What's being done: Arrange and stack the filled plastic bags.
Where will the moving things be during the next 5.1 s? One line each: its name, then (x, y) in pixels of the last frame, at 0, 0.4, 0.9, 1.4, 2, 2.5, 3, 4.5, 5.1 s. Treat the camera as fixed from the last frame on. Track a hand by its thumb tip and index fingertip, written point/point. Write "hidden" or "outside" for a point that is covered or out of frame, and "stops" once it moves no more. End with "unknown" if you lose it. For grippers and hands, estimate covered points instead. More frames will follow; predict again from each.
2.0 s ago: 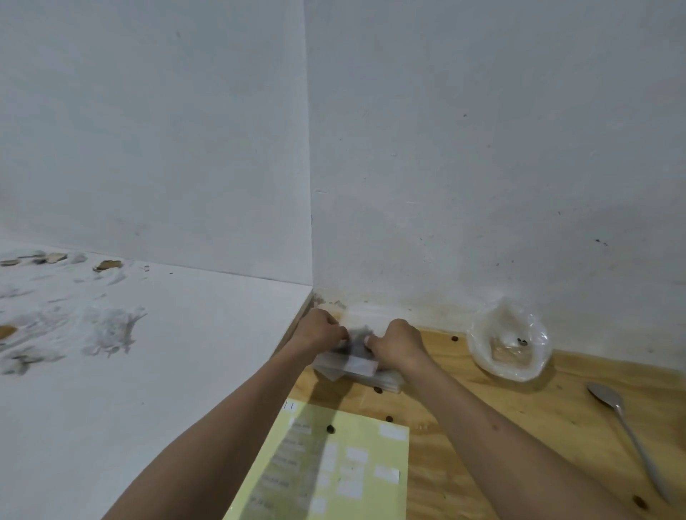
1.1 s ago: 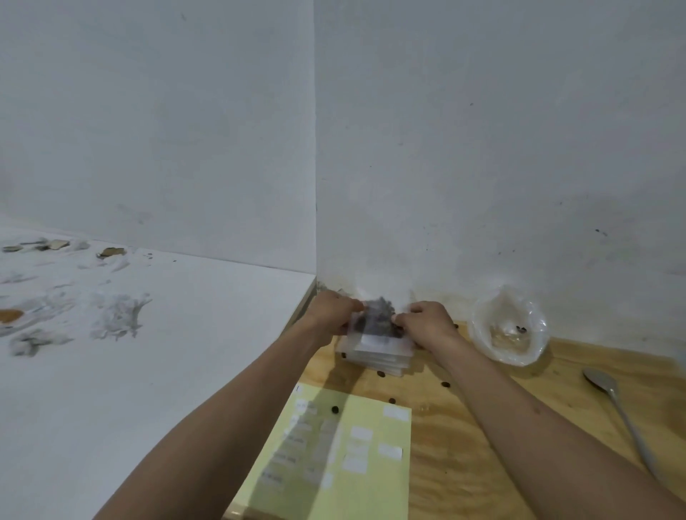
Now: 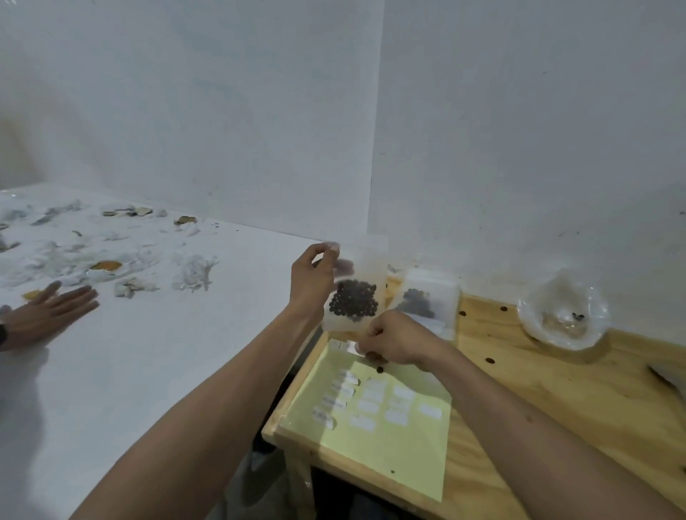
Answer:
clear pouch of dark beans: (356, 289) (403, 291) (433, 291) (445, 283) (480, 289) (658, 314) outside outside outside
clear pouch of dark beans: (426, 301) (426, 301) (426, 301) (426, 301) (426, 301) (426, 301) (426, 301) (426, 301) (436, 281)
small white sticker label: (353, 347) (406, 261) (433, 258) (443, 255) (491, 259) (655, 276) outside outside outside
left hand: (335, 248)/(339, 250) (387, 250)/(391, 256) (425, 250)/(424, 254) (444, 249)/(438, 242) (479, 253)/(476, 243) (627, 323)/(593, 276) outside (476, 265)/(459, 261) (415, 289)/(398, 277)
right hand: (361, 350)/(376, 363) (413, 261)/(413, 261) (440, 253)/(440, 257) (452, 248)/(486, 238) (512, 257)/(497, 270) outside outside (513, 275)/(508, 273) (461, 302)/(466, 287)

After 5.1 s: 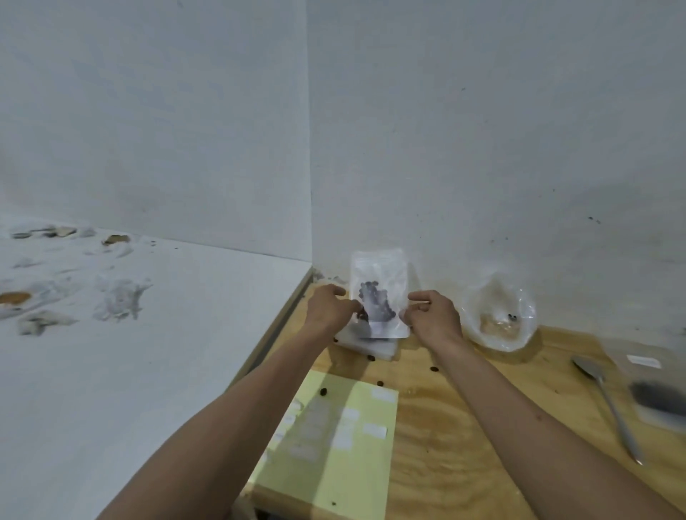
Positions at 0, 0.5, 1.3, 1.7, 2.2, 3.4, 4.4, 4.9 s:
clear pouch of dark beans: (378, 295) (327, 294) (301, 315) (333, 317) (357, 317) (415, 327) (661, 396) (664, 399)
small white sticker label: hidden (292, 400) (299, 391) (338, 288) (354, 284) (415, 292) (652, 368) (656, 371)
left hand: (359, 304)/(343, 292) (314, 264)/(313, 265) (280, 271)/(284, 273) (313, 277)/(316, 277) (354, 284)/(346, 276) (403, 292)/(407, 290) outside/(646, 393) (677, 399)/(642, 377)
right hand: (404, 314)/(409, 299) (357, 319)/(369, 306) (301, 387)/(315, 400) (346, 288)/(350, 291) (360, 281)/(362, 286) (431, 286)/(442, 310) outside outside

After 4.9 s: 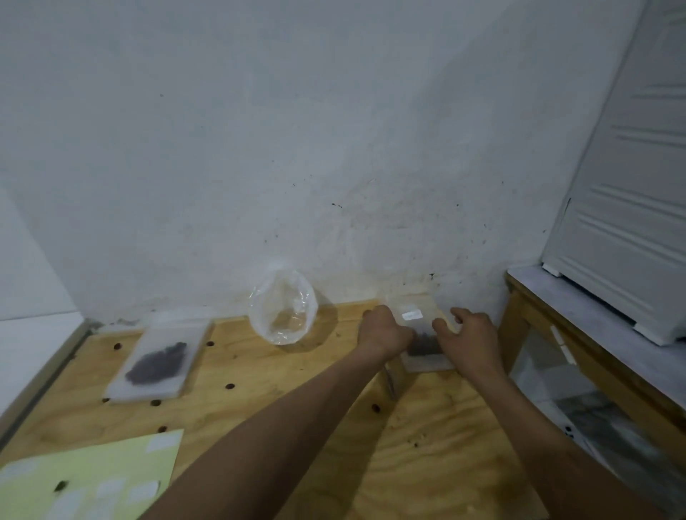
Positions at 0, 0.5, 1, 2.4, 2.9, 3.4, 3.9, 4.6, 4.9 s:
clear pouch of dark beans: (419, 335) (403, 342) stops
clear pouch of dark beans: (161, 359) (161, 359) (152, 356) outside (70, 379) (108, 361) (121, 351) (181, 341) (350, 322)
small white sticker label: hidden hidden hidden outside (43, 349) (98, 329) (109, 324) (178, 301) (342, 288)
left hand: (414, 334)/(396, 325) (196, 313)/(186, 307) (124, 368)/(120, 364) outside (48, 339)/(70, 337) (107, 324)/(114, 326) (117, 322)/(124, 324) (176, 310)/(174, 326) (338, 333)/(325, 311)
right hand: (436, 321)/(448, 325) (241, 306)/(243, 308) (183, 359)/(178, 366) outside (81, 334)/(84, 339) (123, 315)/(125, 321) (125, 315)/(147, 317) (215, 330)/(226, 309) (382, 315)/(385, 296)

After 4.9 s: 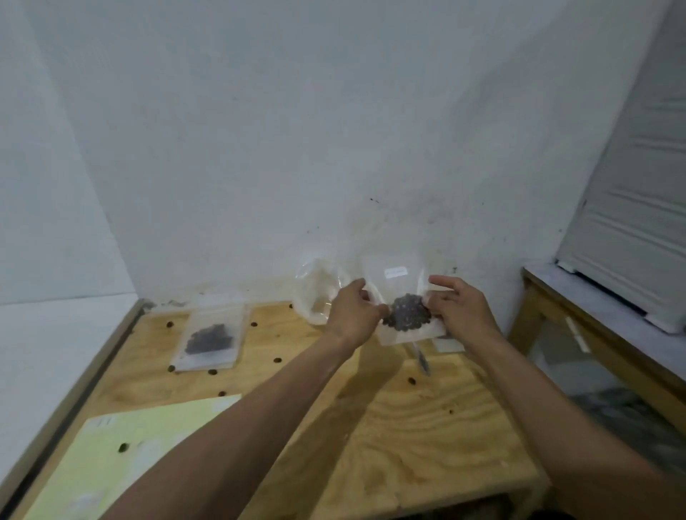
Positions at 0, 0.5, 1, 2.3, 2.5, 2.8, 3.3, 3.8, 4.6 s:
clear pouch of dark beans: (403, 301) (468, 334) (470, 337) (447, 338) stops
clear pouch of dark beans: (211, 337) (211, 337) (211, 337) (224, 320) (204, 310) (136, 326) (87, 364) (97, 366) (188, 333)
small white sticker label: (396, 271) (465, 314) (467, 311) (430, 315) stops
small white sticker label: (99, 495) (99, 495) (99, 495) (99, 495) (99, 495) (99, 495) (103, 496) (106, 395) (177, 302)
left hand: (389, 312)/(375, 293) (486, 337)/(449, 335) (447, 318)/(423, 295) (183, 348)/(191, 328) (173, 304)/(174, 304) (111, 303)/(111, 306) (49, 343)/(48, 338) (59, 339)/(69, 336) (172, 303)/(175, 302)
right hand: (427, 298)/(428, 283) (480, 337)/(488, 326) (474, 313)/(482, 302) (247, 316)/(251, 306) (231, 308)/(226, 303) (186, 331)/(194, 322) (104, 496)/(130, 481) (117, 389)/(120, 388) (183, 294)/(201, 284)

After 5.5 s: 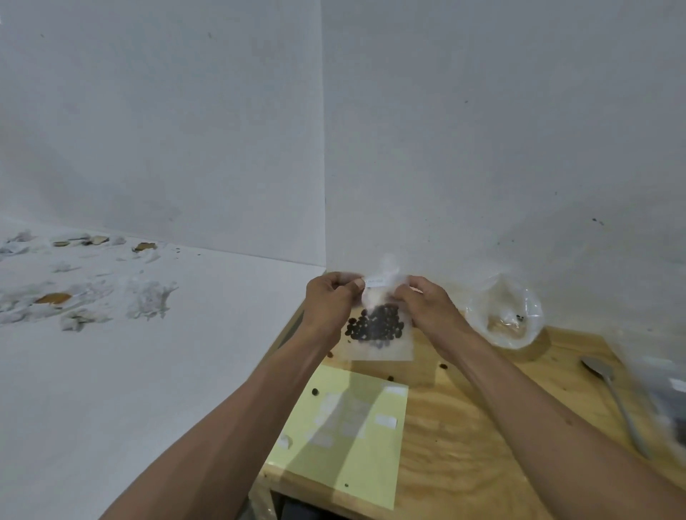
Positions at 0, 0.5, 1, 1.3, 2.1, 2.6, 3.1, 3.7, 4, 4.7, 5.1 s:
clear pouch of dark beans: (377, 313) (685, 376) outside outside outside stops
clear pouch of dark beans: (386, 330) (386, 330) (386, 330) (386, 330) (389, 326) (372, 302) (293, 310) (310, 331) (354, 327) (376, 329) (391, 333)
small white sticker label: (376, 283) (674, 336) outside outside outside stops
small white sticker label: (283, 441) (283, 441) (283, 441) (283, 441) (283, 441) (283, 441) (283, 441) (309, 331) (351, 295) (372, 294) (388, 295)
left hand: (358, 282)/(362, 282) (639, 384)/(622, 348) outside outside/(674, 397) (366, 328)/(362, 321) (352, 277)/(354, 282) (269, 288)/(273, 287) (295, 299)/(298, 295) (339, 294)/(341, 294) (373, 296)/(365, 292) (383, 299)/(381, 296)
right hand: (391, 292)/(388, 294) outside outside outside (408, 327)/(413, 336) (400, 309)/(398, 300) (280, 415)/(307, 418) (316, 335)/(318, 333) (358, 291)/(360, 295) (379, 290)/(415, 273) (392, 291)/(396, 301)

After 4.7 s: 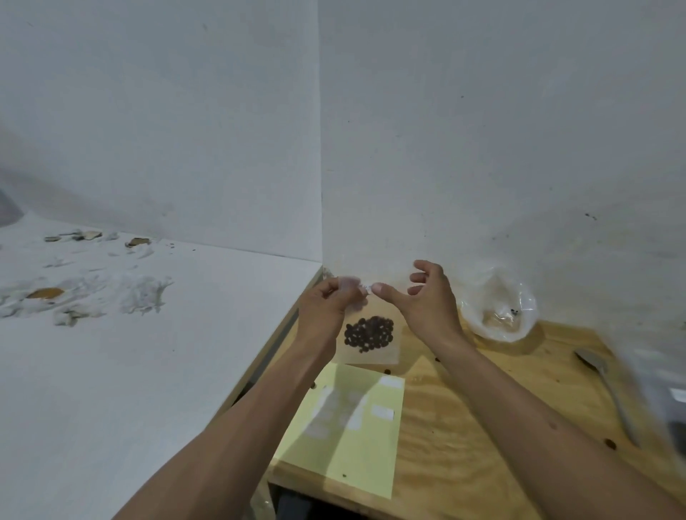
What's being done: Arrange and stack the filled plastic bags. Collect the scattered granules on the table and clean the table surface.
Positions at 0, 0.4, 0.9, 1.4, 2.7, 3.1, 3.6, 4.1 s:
clear pouch of dark beans: (370, 323) (385, 327) (426, 326) outside outside outside outside hidden
small white sticker label: (366, 288) (382, 289) (434, 289) outside outside outside outside hidden
left hand: (367, 290)/(359, 286) (377, 293)/(375, 290) (418, 291)/(415, 286) (651, 401)/(654, 391) outside (676, 385)/(638, 355) (364, 317)/(334, 305) (318, 348)/(311, 326)
right hand: (373, 284)/(408, 267) (386, 285)/(390, 295) (442, 302)/(442, 303) outside outside outside (407, 330)/(405, 318) (326, 346)/(324, 344)

